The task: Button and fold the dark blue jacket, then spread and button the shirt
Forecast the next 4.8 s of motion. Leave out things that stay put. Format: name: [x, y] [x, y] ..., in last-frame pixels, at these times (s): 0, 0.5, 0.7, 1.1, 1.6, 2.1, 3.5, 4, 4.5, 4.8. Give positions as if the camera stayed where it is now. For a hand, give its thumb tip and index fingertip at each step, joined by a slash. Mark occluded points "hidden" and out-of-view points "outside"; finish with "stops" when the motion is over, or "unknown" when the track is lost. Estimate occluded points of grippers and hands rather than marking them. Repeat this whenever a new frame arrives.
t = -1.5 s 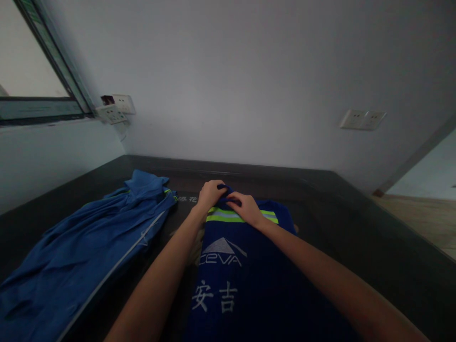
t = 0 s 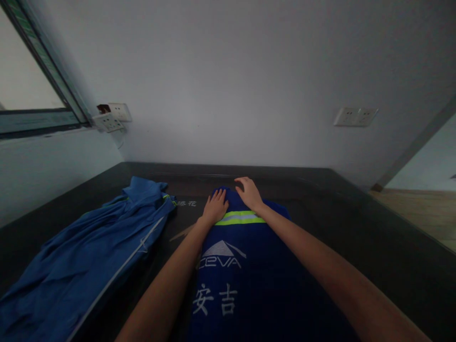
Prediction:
dark blue jacket with reflective stripe: [249, 276] [254, 286] [257, 290] [259, 294] [262, 310] [256, 293] outside outside outside outside
left hand: [229, 202]/[228, 192] [235, 201]/[232, 190] [240, 200]/[238, 190] [245, 204]/[240, 192] [252, 208]/[252, 200] [250, 211]/[248, 202] [249, 287]/[250, 257] [250, 290]/[252, 261] outside outside
right hand: [238, 188]/[235, 182] [307, 238]/[301, 228] [296, 242]/[293, 227] [303, 254]/[291, 243] [296, 233]/[284, 218] [265, 217]/[265, 209] [280, 284]/[279, 250] [293, 280]/[289, 253] outside outside

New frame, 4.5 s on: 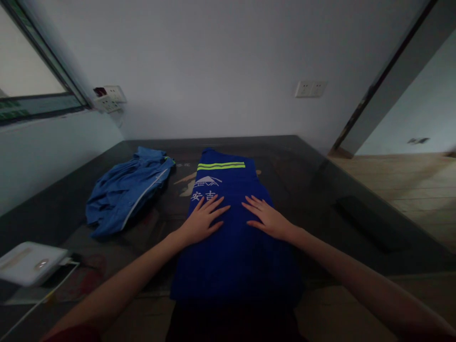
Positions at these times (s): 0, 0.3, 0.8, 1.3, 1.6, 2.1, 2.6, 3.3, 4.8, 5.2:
dark blue jacket with reflective stripe: [234, 223] [234, 223] [232, 220] [235, 223] [232, 224] [231, 228] [231, 219] [232, 219] hidden [247, 228]
left hand: [222, 221]/[230, 207] [218, 227]/[228, 213] [223, 262]/[239, 246] [173, 283]/[201, 276] [178, 284]/[204, 280] [182, 314]/[208, 316] [189, 246]/[195, 234] [209, 224]/[209, 219] unknown
right hand: [247, 222]/[241, 203] [251, 227]/[243, 210] [255, 252]/[244, 233] [310, 281]/[277, 277] [292, 272]/[263, 268] [288, 294]/[268, 296] [278, 246]/[267, 234] [259, 224]/[255, 213] unknown

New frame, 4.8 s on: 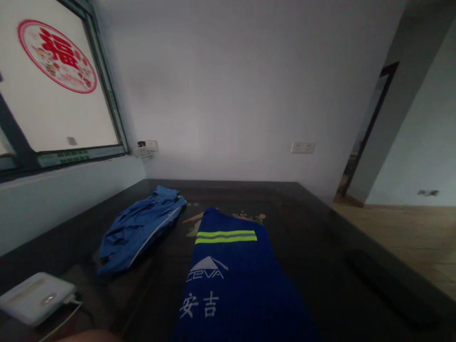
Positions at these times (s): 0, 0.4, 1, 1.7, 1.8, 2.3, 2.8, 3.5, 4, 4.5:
dark blue jacket with reflective stripe: hidden [251, 268] [237, 259] [235, 243] [232, 247] [234, 246] [235, 245] [235, 263] [238, 295] [234, 300]

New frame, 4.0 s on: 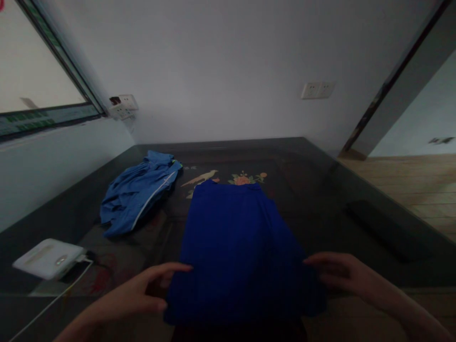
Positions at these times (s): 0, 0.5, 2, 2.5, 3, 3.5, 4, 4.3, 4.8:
dark blue jacket with reflective stripe: [239, 249] [236, 248] [238, 237] [237, 239] [235, 235] stops
left hand: [169, 305]/[190, 269] [199, 193]/[203, 194] [205, 187]/[208, 187] [204, 181]/[203, 182] [204, 185]/[197, 182] [219, 188]/[212, 180] [220, 188]/[214, 179] [220, 189]/[215, 178] [222, 190]/[222, 180]
right hand: [317, 276]/[303, 265] [259, 187]/[260, 185] [256, 183]/[253, 180] [258, 188]/[257, 181] [260, 185]/[258, 182] [261, 186]/[260, 184] [262, 187]/[261, 177] [261, 179]/[260, 171] [239, 189]/[243, 181]

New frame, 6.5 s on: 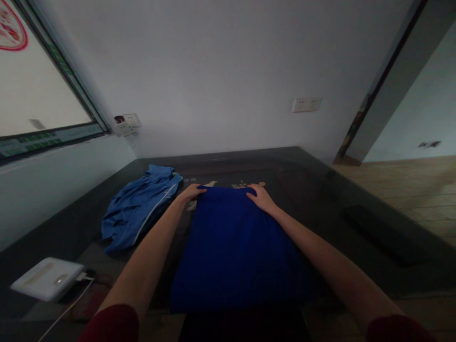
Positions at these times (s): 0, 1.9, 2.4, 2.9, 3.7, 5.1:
dark blue jacket with reflective stripe: [235, 247] [235, 251] [238, 236] [239, 207] [240, 209] [242, 212]
left hand: [207, 190]/[206, 192] [208, 199]/[201, 205] [210, 197]/[207, 200] unknown
right hand: [248, 193]/[247, 186] [270, 207]/[281, 218] [268, 207]/[266, 207] [267, 189]/[267, 186] [285, 235]/[292, 239] [292, 224]/[293, 228]

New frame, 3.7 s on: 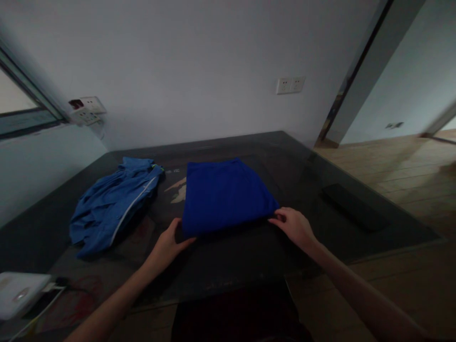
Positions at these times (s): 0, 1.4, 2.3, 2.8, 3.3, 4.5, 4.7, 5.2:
dark blue jacket with reflective stripe: [224, 198] [227, 200] [226, 208] [228, 208] [227, 207] [229, 208] stops
left hand: [195, 237]/[187, 223] [188, 228]/[189, 232] [186, 235]/[187, 224] [187, 227]/[181, 212] [202, 222]/[208, 209] [219, 180]/[213, 172] [214, 179]/[209, 172] [214, 180]/[209, 172]
right hand: [270, 218]/[276, 221] [276, 207]/[277, 211] [253, 201]/[248, 193] [249, 203]/[249, 191] [244, 203]/[242, 188] [231, 175]/[237, 168] [235, 179]/[241, 174] [235, 174]/[241, 167]

